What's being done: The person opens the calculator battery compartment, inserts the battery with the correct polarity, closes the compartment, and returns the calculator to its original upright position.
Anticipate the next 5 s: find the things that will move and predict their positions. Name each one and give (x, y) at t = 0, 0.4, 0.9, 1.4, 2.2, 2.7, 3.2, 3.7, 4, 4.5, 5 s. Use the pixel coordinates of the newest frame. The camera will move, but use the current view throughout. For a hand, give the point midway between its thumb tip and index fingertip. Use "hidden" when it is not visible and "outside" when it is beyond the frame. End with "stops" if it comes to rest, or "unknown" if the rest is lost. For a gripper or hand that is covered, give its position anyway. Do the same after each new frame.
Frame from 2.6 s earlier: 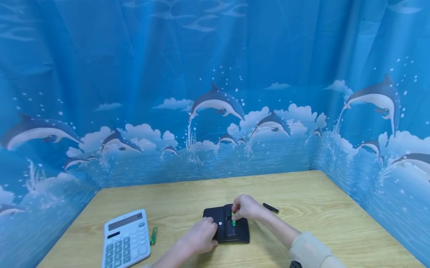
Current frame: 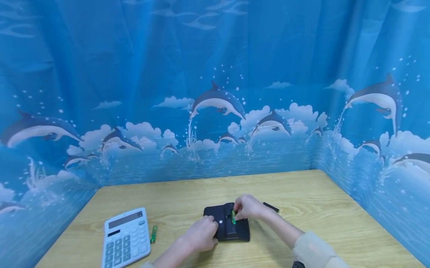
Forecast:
black battery cover: (271, 207) (271, 207) (271, 207) (271, 207) (271, 207) (271, 208) (270, 209) (269, 208) (269, 208) (266, 214) (255, 212)
right hand: (235, 217) (236, 217) (240, 213) (252, 205) (267, 205) (268, 210) (266, 212) (267, 212) (266, 212) (263, 213) (251, 210)

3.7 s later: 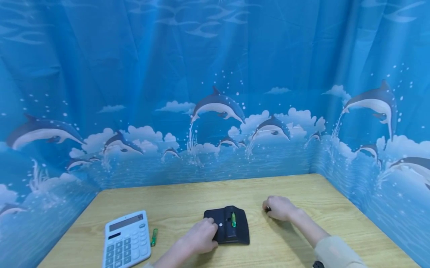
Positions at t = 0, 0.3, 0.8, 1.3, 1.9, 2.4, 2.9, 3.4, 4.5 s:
black battery cover: (269, 211) (269, 211) (266, 216) (255, 214) (245, 215) (241, 215) (242, 214) (240, 215) (236, 215)
right hand: (266, 215) (266, 215) (263, 216) (251, 212) (241, 213) (238, 214) (239, 213) (237, 214) (232, 215)

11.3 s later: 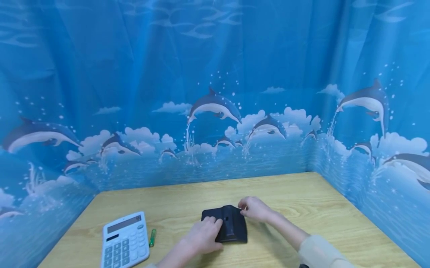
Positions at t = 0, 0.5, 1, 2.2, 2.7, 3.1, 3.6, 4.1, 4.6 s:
black calculator: (224, 225) (224, 225) (224, 225) (223, 224) (223, 218) (224, 216) (224, 210) (220, 205) (218, 201)
left hand: (221, 236) (220, 238) (219, 238) (215, 237) (213, 227) (218, 222) (215, 210) (211, 202) (206, 196)
right hand: (239, 211) (240, 213) (241, 211) (240, 211) (240, 210) (239, 210) (240, 212) (239, 201) (232, 205)

